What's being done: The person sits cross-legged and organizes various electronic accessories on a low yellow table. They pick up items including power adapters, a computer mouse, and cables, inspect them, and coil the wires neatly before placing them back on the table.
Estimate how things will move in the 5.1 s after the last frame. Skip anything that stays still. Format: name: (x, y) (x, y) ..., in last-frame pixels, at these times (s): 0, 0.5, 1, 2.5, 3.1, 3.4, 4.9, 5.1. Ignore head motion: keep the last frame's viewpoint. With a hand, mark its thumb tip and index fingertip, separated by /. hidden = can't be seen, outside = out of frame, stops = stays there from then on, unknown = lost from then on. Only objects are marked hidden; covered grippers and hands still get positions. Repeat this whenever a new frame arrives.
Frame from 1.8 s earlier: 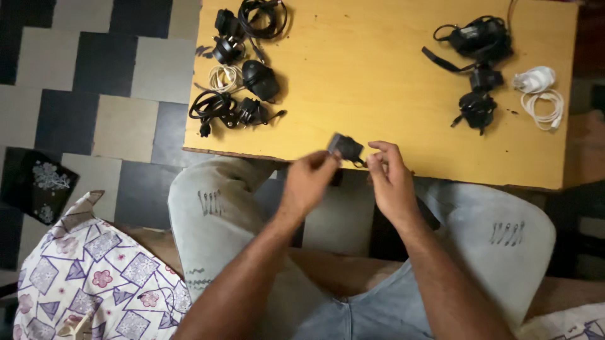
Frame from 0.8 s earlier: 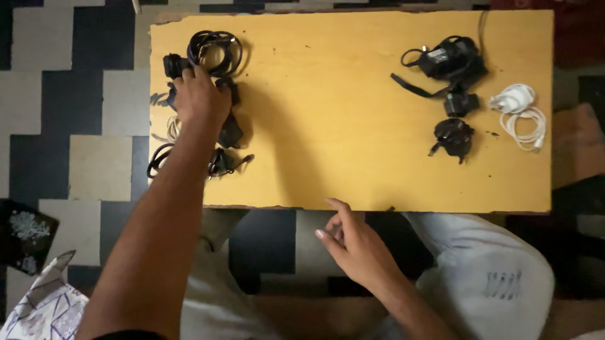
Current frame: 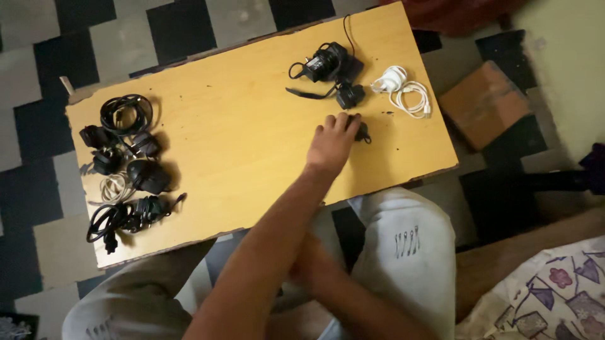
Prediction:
black power adapter with white label and cord: (354, 128) (327, 152) (254, 238) (240, 230) (260, 210) (236, 230) (361, 170) (271, 220)
left hand: (348, 142)/(359, 114) (324, 173)/(320, 139) (257, 264)/(237, 224) (243, 249)/(226, 218) (234, 251)/(233, 222) (208, 243)/(198, 219) (254, 265)/(251, 238) (266, 286)/(268, 247)
right hand: (273, 251)/(274, 243) (284, 254)/(290, 247) (269, 222)/(264, 214) (258, 226)/(259, 206) (280, 204)/(260, 196) (254, 220)/(230, 206) (339, 172)/(354, 145) (256, 237)/(266, 193)

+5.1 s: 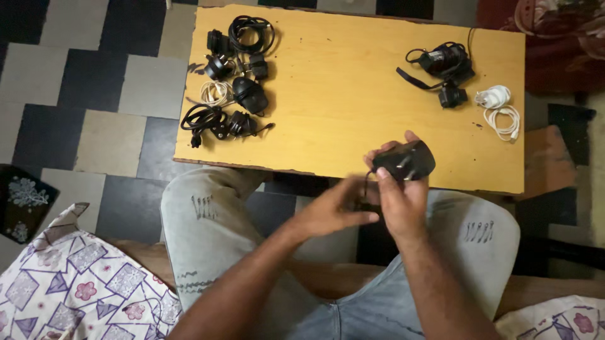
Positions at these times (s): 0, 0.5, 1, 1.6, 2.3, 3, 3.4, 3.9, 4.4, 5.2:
black power adapter with white label and cord: (405, 162) (462, 165) (522, 168) (399, 172) (361, 163) (342, 194) (367, 178) (436, 160) (573, 163) (464, 153)
left hand: (373, 218)/(375, 190) (317, 217)/(313, 207) (334, 202)/(338, 182) (361, 184)/(358, 180) (357, 183)/(358, 184) (344, 173)/(333, 170) (348, 182)/(352, 178) (347, 191)/(360, 172) (362, 208)/(354, 223) (355, 198)/(371, 199)
right hand: (385, 172)/(412, 138) outside/(591, 196) (485, 160)/(534, 162) (405, 168)/(400, 158) (379, 161)/(374, 161) (356, 178)/(350, 175) (395, 167)/(372, 158) (475, 166)/(450, 150) (599, 189)/(554, 160) (490, 176)/(485, 156)

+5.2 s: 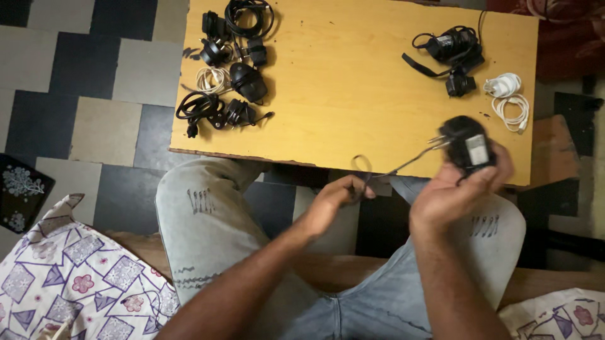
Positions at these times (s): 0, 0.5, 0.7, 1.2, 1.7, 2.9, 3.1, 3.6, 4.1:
black power adapter with white label and cord: (467, 145) (369, 170) (364, 178) (489, 142) (380, 164) (404, 166) (490, 141) (557, 144) (576, 148)
left hand: (353, 191)/(369, 191) (344, 171)/(338, 178) (335, 171)/(328, 166) (347, 182)/(353, 193) (374, 198)/(380, 216) (329, 157)/(324, 166) (335, 162)/(326, 163) (351, 184)/(350, 192) (307, 154)/(311, 148)
right hand: (494, 170)/(489, 148) (394, 175)/(383, 156) (385, 181)/(375, 163) (516, 151)/(484, 138) (408, 170)/(398, 149) (436, 159)/(416, 151) (524, 157)/(503, 133) (567, 152)/(546, 138) (595, 161)/(563, 142)

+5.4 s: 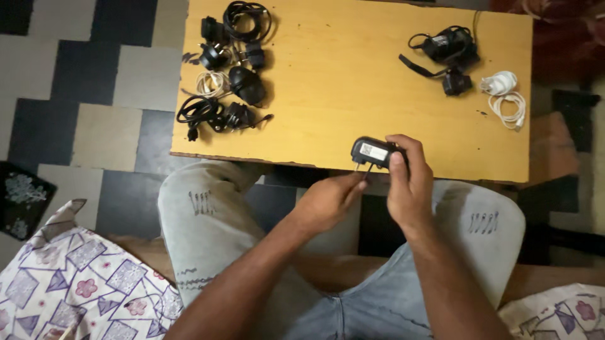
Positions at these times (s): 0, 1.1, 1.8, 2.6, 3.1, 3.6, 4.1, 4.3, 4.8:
black power adapter with white label and cord: (375, 153) (354, 165) (333, 188) (357, 159) (362, 153) (360, 154) (368, 156) (369, 158) (362, 153)
left hand: (363, 189)/(361, 186) (360, 189)/(351, 179) (332, 156)/(328, 157) (341, 167)/(349, 157) (350, 167)/(357, 172) (352, 171)/(356, 176) (364, 173)/(352, 173) (363, 175)/(351, 177) (359, 174)/(347, 171)
right hand: (396, 153)/(392, 139) (371, 153)/(364, 157) (348, 174)/(343, 179) (386, 152)/(364, 145) (394, 147)/(369, 139) (390, 150)/(367, 144) (394, 148)/(377, 146) (392, 152)/(377, 148) (391, 147)/(367, 146)

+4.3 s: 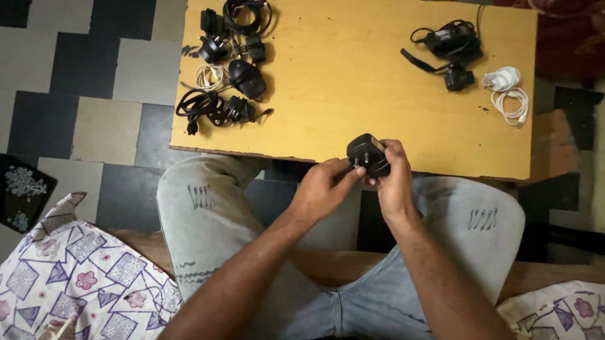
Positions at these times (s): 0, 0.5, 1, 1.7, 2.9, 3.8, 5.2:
black power adapter with white label and cord: (369, 156) (362, 150) (360, 151) (375, 144) (355, 185) (423, 153) (359, 174)
left hand: (363, 173)/(351, 174) (359, 172)/(347, 169) (360, 174)/(347, 170) (358, 174)/(360, 168) (348, 169)/(346, 159) (345, 191)/(365, 175) (343, 158)/(345, 162)
right hand: (392, 150)/(377, 146) (391, 144)/(368, 143) (378, 149)/(364, 145) (391, 139)/(384, 139) (363, 180)/(355, 174) (442, 168)/(444, 138) (369, 171)/(362, 157)

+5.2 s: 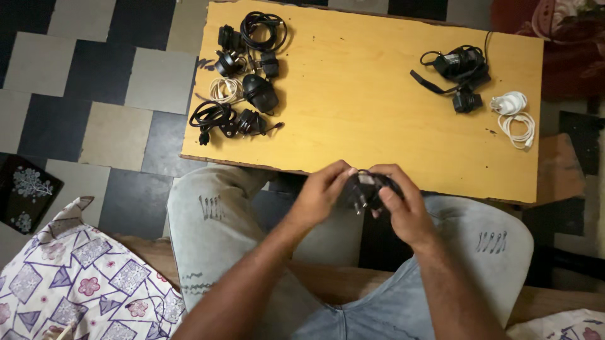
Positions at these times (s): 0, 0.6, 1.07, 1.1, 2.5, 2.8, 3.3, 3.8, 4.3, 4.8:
black power adapter with white label and cord: (368, 190) (391, 167) (364, 204) (364, 205) (377, 176) (378, 180) (377, 176) (378, 172) (379, 171) (384, 188)
left hand: (352, 174)/(353, 177) (369, 200)/(366, 190) (357, 189)/(347, 187) (357, 189)/(347, 189) (368, 194)/(360, 187) (367, 198)/(355, 194) (366, 195)/(358, 190) (367, 186)/(363, 175) (370, 197)/(367, 179) (379, 208)/(370, 198)
right hand: (378, 188)/(371, 173) (400, 165)/(396, 152) (370, 201)/(362, 188) (371, 202)/(361, 189) (402, 164)/(377, 155) (374, 181)/(372, 166) (374, 173)/(379, 163) (384, 169)/(386, 162) (383, 166)/(387, 159) (373, 192)/(374, 183)

